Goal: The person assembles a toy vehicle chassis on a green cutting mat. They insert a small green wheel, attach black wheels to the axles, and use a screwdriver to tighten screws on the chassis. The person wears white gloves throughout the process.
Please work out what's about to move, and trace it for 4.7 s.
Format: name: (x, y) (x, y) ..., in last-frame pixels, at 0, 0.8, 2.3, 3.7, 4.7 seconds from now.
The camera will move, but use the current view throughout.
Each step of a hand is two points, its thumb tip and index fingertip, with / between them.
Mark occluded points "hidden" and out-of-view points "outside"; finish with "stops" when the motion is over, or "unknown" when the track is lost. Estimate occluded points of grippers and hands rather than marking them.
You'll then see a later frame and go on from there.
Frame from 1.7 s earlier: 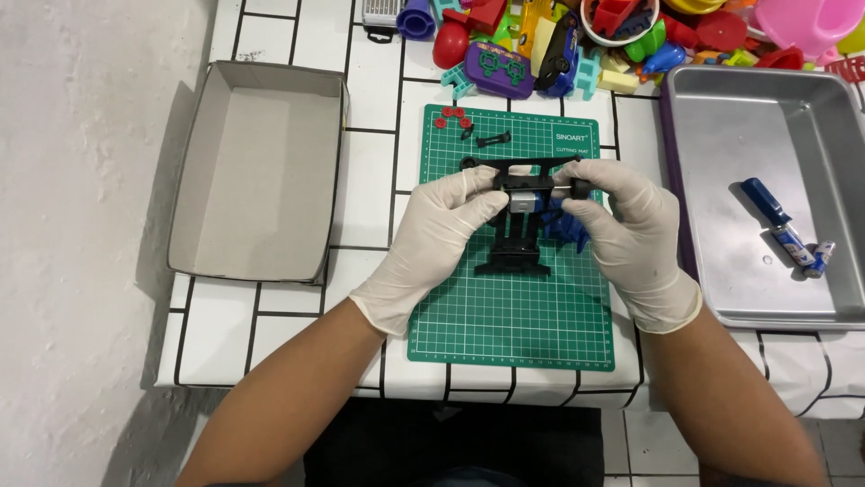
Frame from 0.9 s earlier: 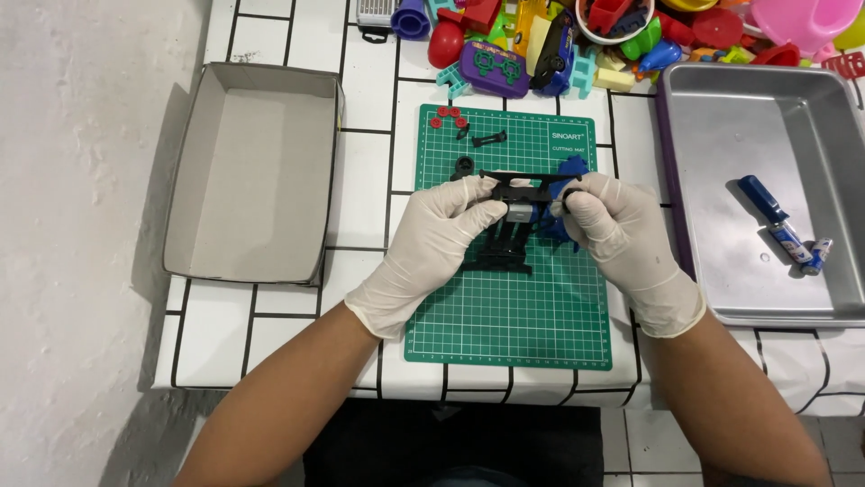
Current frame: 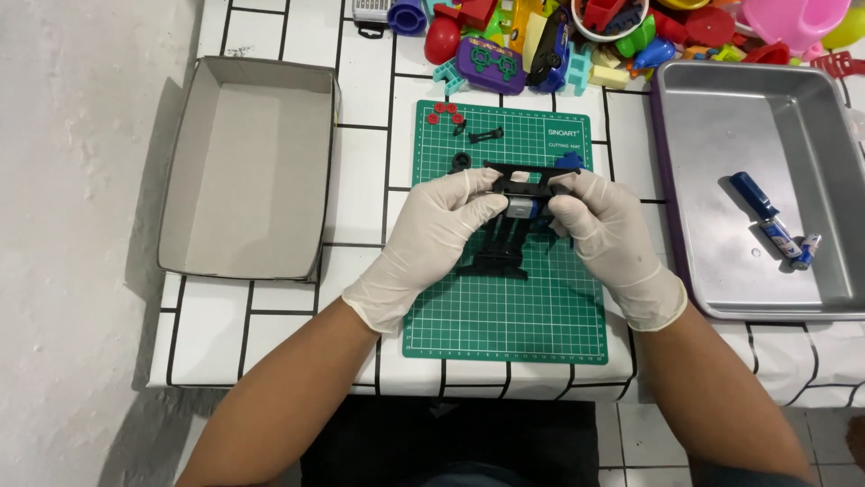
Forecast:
black toy car chassis: (511, 221) (505, 218) (538, 243) (480, 167) (467, 164)
left hand: (503, 195)/(504, 173) (501, 187)/(497, 165) (553, 266)/(561, 250) (490, 170)/(501, 135) (475, 172)/(491, 125)
right hand: (551, 200)/(543, 204) (548, 191)/(545, 174) (539, 204)/(554, 149) (515, 203)/(506, 225) (508, 203)/(501, 210)

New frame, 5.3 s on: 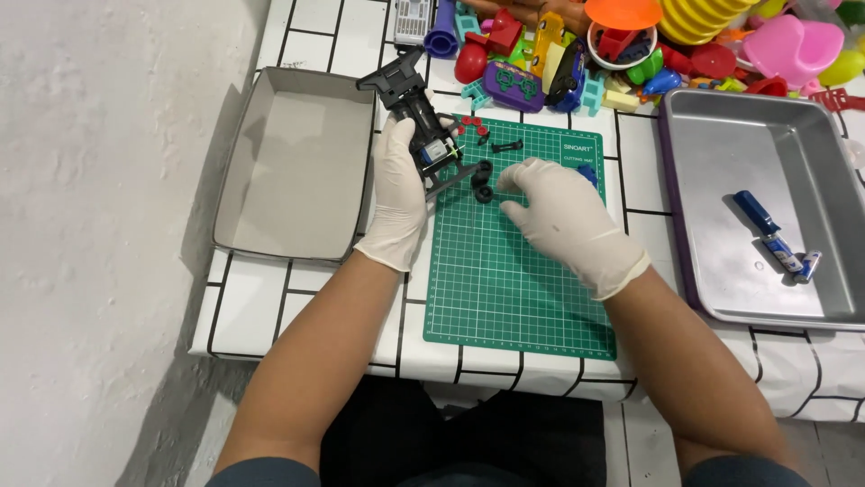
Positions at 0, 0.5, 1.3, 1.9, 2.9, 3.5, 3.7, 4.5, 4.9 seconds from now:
black toy car chassis: (423, 126) (430, 125) (467, 141) (470, 139) (479, 143) (482, 146) (485, 146) (469, 135) (476, 139)
black toy wheel: (482, 193) (481, 187) (507, 178) (503, 178) (506, 184) (505, 185) (506, 185) (507, 170) (513, 174)
left hand: (420, 116)/(425, 94) (430, 109)/(439, 94) (460, 123)/(481, 116) (469, 127)/(489, 111) (473, 128)/(497, 111) (475, 129)/(500, 113) (472, 129)/(499, 117) (451, 115)/(479, 117) (459, 115)/(492, 121)
right hand: (509, 206)/(503, 190) (486, 202)/(485, 192) (509, 183)/(508, 164) (507, 180)/(503, 168) (507, 181)/(507, 173) (504, 186)/(511, 179) (504, 186)/(510, 177) (503, 176)/(505, 151) (535, 152)/(515, 153)

